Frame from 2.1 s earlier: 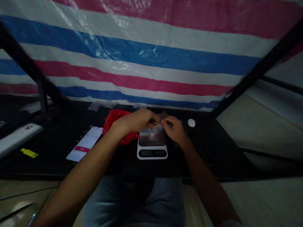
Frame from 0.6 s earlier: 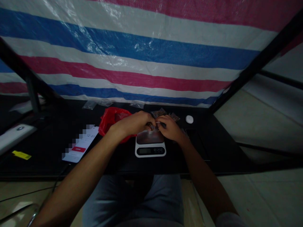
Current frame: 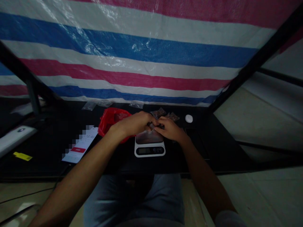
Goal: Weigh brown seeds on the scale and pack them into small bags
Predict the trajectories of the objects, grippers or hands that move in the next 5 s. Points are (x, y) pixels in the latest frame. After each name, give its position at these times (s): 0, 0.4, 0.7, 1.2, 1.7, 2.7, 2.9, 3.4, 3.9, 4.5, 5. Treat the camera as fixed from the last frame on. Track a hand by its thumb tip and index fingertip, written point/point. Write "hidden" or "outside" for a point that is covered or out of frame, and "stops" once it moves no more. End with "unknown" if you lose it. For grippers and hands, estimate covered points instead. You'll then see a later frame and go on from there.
left hand: (150, 129)/(157, 129) (151, 128)/(158, 129) (146, 121)/(152, 123) (123, 131)/(129, 128) (123, 131)/(129, 129) (125, 124)/(130, 124) (138, 122)/(143, 123) (148, 126)/(154, 130) (150, 127)/(156, 126) (150, 128)/(155, 125) (153, 126)/(155, 123)
right hand: (155, 128)/(154, 128) (154, 127)/(152, 129) (156, 123)/(153, 124) (149, 127)/(145, 127) (151, 117)/(147, 117) (150, 119)/(148, 121) (154, 116)/(152, 118) (154, 125)/(153, 124) (154, 125)/(155, 126) (152, 125)/(153, 126) (152, 124)/(152, 126)

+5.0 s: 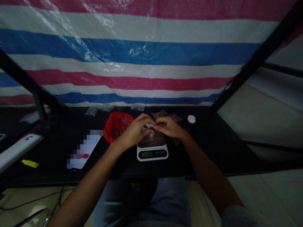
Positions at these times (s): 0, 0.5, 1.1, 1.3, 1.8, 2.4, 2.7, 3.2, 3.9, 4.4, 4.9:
left hand: (154, 129)/(156, 126) (126, 134)/(130, 133) (126, 132)/(130, 131) (125, 130)/(128, 130) (130, 126)/(134, 127) (149, 128)/(153, 131) (149, 130)/(155, 131) (149, 132)/(154, 130) (150, 131)/(156, 128) (147, 131)/(153, 121) (146, 130)/(153, 121)

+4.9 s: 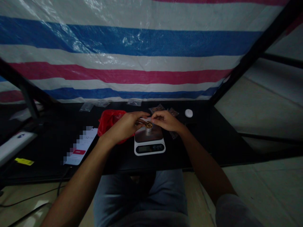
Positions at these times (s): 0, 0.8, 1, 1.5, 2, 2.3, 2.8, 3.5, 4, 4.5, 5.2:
left hand: (143, 124)/(150, 116) (144, 125)/(151, 122) (143, 124)/(149, 121) (146, 119)/(150, 115) (141, 122)/(146, 119) (143, 123)/(148, 120) (145, 122)/(148, 118) (147, 124)/(150, 121) (137, 107)/(139, 100) (142, 107)/(141, 101) (142, 108)/(143, 100)
right hand: (151, 121)/(151, 122) (151, 121)/(150, 123) (151, 121)/(151, 123) (153, 119)/(154, 121) (157, 151)/(151, 151) (156, 152)/(152, 154) (152, 121)/(150, 122) (150, 118)/(149, 120) (154, 114)/(153, 117) (154, 116)/(153, 118) (156, 121)/(152, 118)

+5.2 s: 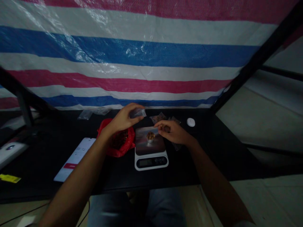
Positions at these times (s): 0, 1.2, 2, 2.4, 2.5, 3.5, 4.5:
small clear plastic cup: (150, 137) (152, 131) (153, 130) (152, 128) (152, 127) (159, 121) (150, 136)
small clear zip bag: (138, 113) (139, 134) (140, 133) (139, 132) (139, 132) (138, 127) (133, 120)
portion of brown seeds: (150, 136) (150, 131) (146, 131) (138, 134) (137, 135) (136, 129) (136, 122)
left hand: (143, 118)/(144, 109) (144, 139)/(147, 124) (148, 138)/(148, 124) (147, 138)/(146, 122) (147, 138)/(146, 121) (142, 129)/(138, 116) (136, 120)/(134, 111)
right hand: (158, 131)/(153, 128) (153, 136)/(149, 129) (151, 134)/(150, 125) (151, 132)/(150, 122) (151, 133)/(151, 123) (157, 128)/(157, 116) (150, 141)/(146, 132)

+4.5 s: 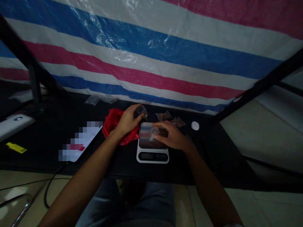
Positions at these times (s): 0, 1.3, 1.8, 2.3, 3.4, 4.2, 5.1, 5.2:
left hand: (144, 114)/(143, 104) (118, 138)/(121, 132) (124, 136)/(131, 135) (126, 136)/(131, 136) (127, 134)/(130, 136) (123, 131)/(127, 132) (156, 129)/(160, 132) (156, 129)/(159, 134)
right hand: (155, 136)/(152, 127) (158, 129)/(155, 126) (157, 129)/(155, 127) (157, 129)/(155, 127) (158, 129)/(155, 127) (159, 128)/(155, 127) (162, 124)/(158, 124) (163, 124)/(159, 123)

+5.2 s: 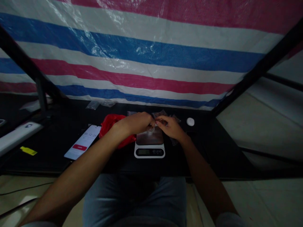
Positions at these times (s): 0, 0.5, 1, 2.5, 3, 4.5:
left hand: (150, 127)/(154, 131) (152, 128)/(156, 131) (122, 128)/(125, 134) (119, 134)/(124, 133) (118, 133)/(121, 133) (130, 121)/(135, 121)

